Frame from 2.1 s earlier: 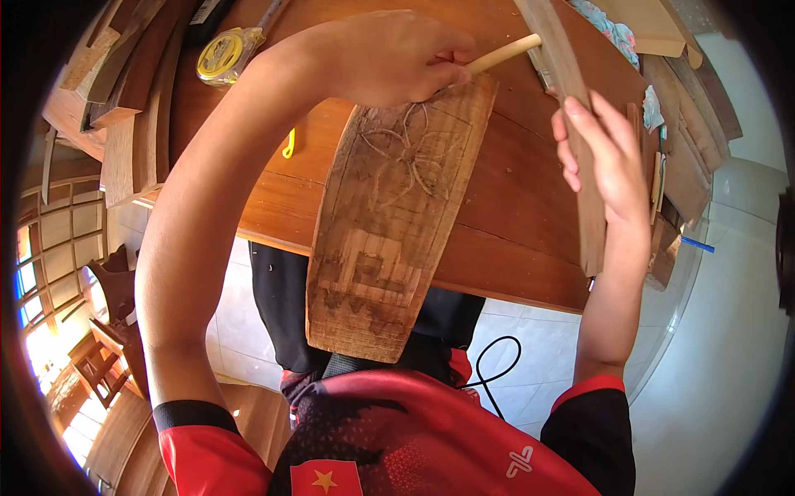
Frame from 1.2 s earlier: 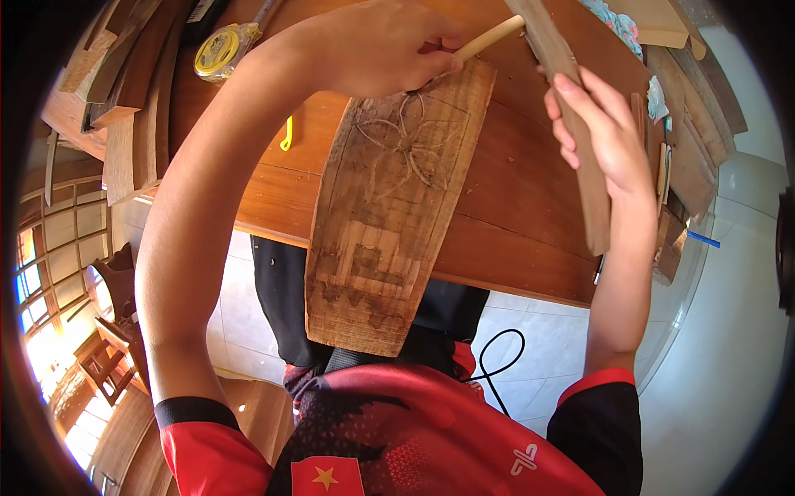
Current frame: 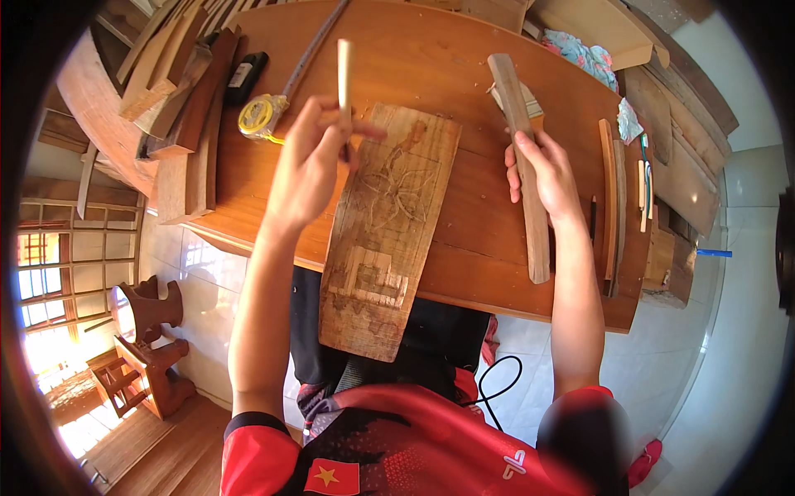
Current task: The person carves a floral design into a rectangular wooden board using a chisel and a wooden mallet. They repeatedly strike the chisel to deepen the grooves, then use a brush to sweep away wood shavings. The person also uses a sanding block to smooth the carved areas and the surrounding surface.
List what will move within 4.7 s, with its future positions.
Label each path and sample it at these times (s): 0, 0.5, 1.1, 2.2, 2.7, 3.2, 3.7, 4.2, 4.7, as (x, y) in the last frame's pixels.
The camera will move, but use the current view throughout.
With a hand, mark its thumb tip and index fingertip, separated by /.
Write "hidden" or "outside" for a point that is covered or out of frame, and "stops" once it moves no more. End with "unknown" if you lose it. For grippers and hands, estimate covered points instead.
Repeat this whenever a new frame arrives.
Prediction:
carved wooden board: (385, 231) (385, 231) (385, 231) (390, 228) (366, 186) (360, 172) (353, 171) stops
wooden-handled chisel: (344, 99) (288, 101) (322, 109) (340, 201) (345, 177) (336, 131) (254, 139) (194, 223) (290, 207)
left hand: (347, 117)/(350, 122) (305, 119)/(315, 100) (355, 133)/(320, 141) (407, 267)/(332, 209) (365, 246)/(324, 178) (349, 208)/(324, 145) (244, 153)/(247, 169) (206, 224)/(218, 211) (309, 211)/(309, 198)
right hand: (520, 131)/(507, 137) (510, 136)/(502, 141) (496, 134)/(492, 145) (497, 160)/(517, 143) (499, 161)/(517, 141) (501, 155)/(512, 143) (504, 159)/(514, 145) (511, 154)/(518, 138) (512, 153)/(519, 139)

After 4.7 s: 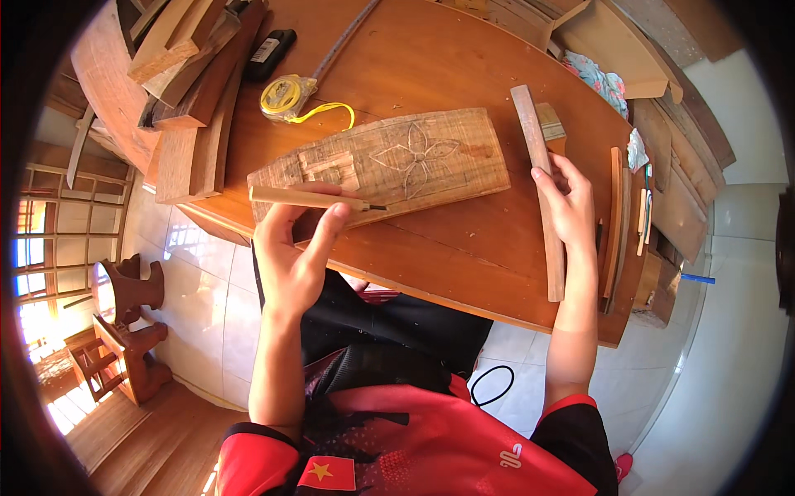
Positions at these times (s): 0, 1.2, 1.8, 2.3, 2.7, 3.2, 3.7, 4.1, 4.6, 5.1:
long wooden stick mallet: (545, 188) (532, 184) (490, 160) stops
wooden-handled chisel: (316, 200) (288, 205) (293, 212) (291, 214) (292, 215) (289, 212) (286, 209) (291, 208) stops
left hand: (337, 207)/(335, 193) (300, 211)/(306, 199) (310, 226)/(316, 213) (308, 232)/(316, 218) (312, 230)/(318, 216) (302, 223)/(312, 213) (297, 217)/(306, 206) (304, 219)/(311, 207) stops
right hand: (532, 170)/(538, 157) (524, 175)/(540, 157) (435, 235)/(432, 166) (426, 239)/(432, 169) (451, 209)/(461, 142) (451, 186)/(474, 129) (441, 208)/(463, 150) (400, 252)/(418, 181) (424, 186)/(447, 140) (495, 183)/(518, 152)

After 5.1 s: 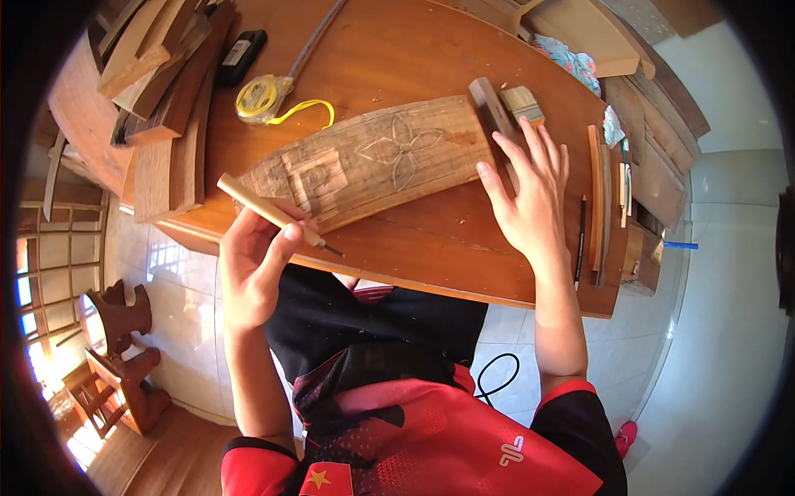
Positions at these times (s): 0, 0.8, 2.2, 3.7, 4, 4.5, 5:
long wooden stick mallet: (512, 155) (515, 172) (517, 180) stops
wooden-handled chisel: (280, 217) (275, 215) (279, 218) (400, 89) (378, 77) (340, 67) (360, 78)
left hand: (294, 225)/(300, 214) (291, 226)/(295, 215) (294, 222)/(301, 213) (406, 99)/(392, 90) (392, 99)/(377, 95) (337, 71)/(330, 68) (352, 84)/(339, 74)
right hand: (479, 169)/(500, 137) (509, 192)/(532, 172) (392, 212)/(400, 150) unknown

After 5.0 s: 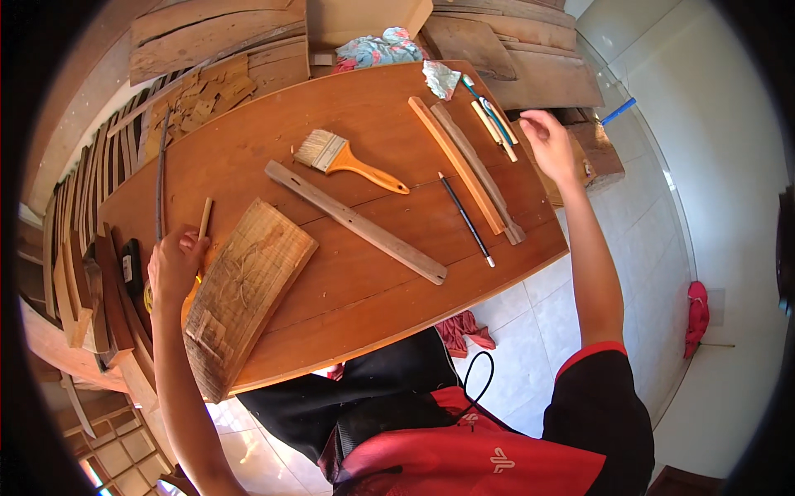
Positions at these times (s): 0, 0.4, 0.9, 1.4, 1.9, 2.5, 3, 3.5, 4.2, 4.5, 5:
pale wooden-handled chisel: (498, 128) (498, 127) (515, 103) (421, 161) (332, 299) (251, 299) (229, 303) (190, 304) (197, 248) (207, 247) (206, 243)
pale wooden-handled chisel: (486, 123) (486, 123) (486, 123) (486, 123) (486, 123) (488, 128) (504, 146) (497, 160) (406, 207) (397, 213) (364, 223)
left hand: (202, 240)/(193, 236) (190, 252)/(182, 247) (184, 292)/(180, 285) (205, 316)/(204, 309) (271, 330)/(252, 292) (254, 318)/(257, 304) (238, 320)/(242, 308) (218, 322)/(215, 304) (212, 267)/(209, 254) (222, 265)/(220, 258) (228, 264)/(217, 260)
right hand: (523, 123)/(523, 115) (500, 119)/(503, 118) (515, 106)/(513, 103) (455, 159)/(461, 143) (386, 293)/(384, 292) (507, 152)/(515, 149) (520, 169)/(523, 166) (516, 182)/(522, 170) (449, 214)/(457, 207) (449, 219)/(459, 211) (431, 224)/(443, 217)

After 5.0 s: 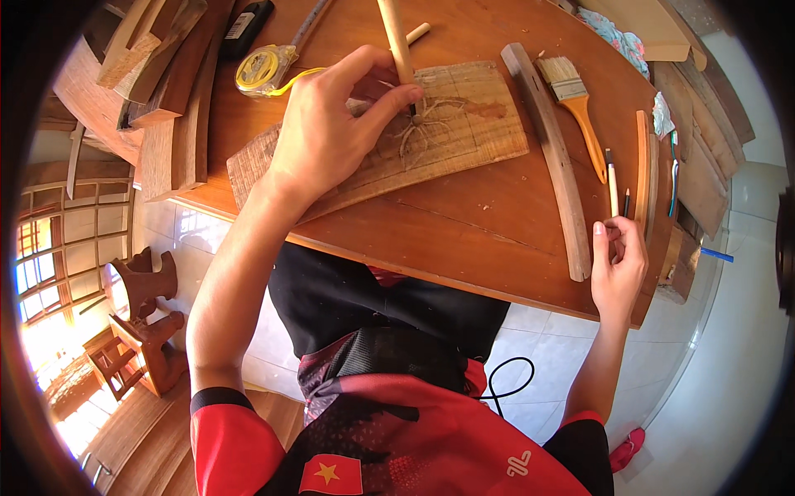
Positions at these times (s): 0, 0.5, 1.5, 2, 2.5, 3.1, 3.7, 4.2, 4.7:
long wooden stick mallet: (558, 159) (557, 160) (548, 118) (547, 121) (582, 110) (592, 107) (580, 120) stops
pale wooden-handled chisel: (400, 52) (411, 70) (425, 71) (416, 71) (410, 58) (436, 55) (410, 58) (417, 62) (420, 67)
left hand: (414, 93)/(397, 78) (415, 106)/(407, 87) (420, 107)/(411, 90) (416, 100)/(407, 89) (417, 97)/(399, 84) (426, 98)/(414, 81) (412, 88)/(410, 69) (417, 89)/(419, 70) (419, 91)/(423, 71)
right hand: (598, 224)/(607, 227) (574, 228)/(591, 222) (606, 240)/(632, 190) (606, 233)/(629, 179) (612, 196)/(621, 131) (623, 187)/(628, 132) (614, 213)/(624, 182) (611, 210)/(618, 176) (614, 212)/(622, 171)

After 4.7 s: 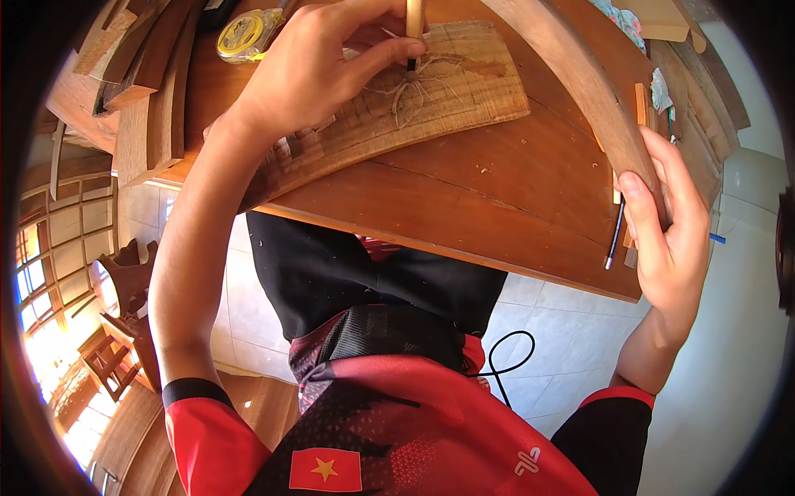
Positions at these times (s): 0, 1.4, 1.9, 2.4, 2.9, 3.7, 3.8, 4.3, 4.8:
long wooden stick mallet: (590, 77) (622, 76) (623, 74) (635, 76) (648, 79) (655, 56) (626, 62) (614, 53) (615, 57)
pale wooden-handled chisel: (415, 20) (417, 22) (442, 23) (447, 24) (454, 24) (446, 21) (444, 22) (415, 20) (399, 24)
left hand: (414, 44)/(418, 25) (418, 45)/(424, 25) (437, 38)/(444, 21) (435, 45)/(440, 30) (431, 47)/(443, 31) (423, 47)/(429, 29) (421, 46)/(426, 30) (406, 47)/(415, 29) (397, 49)/(406, 33)
right hand: (624, 177)/(631, 136) (655, 192)/(661, 142) (666, 188)/(668, 132) unknown

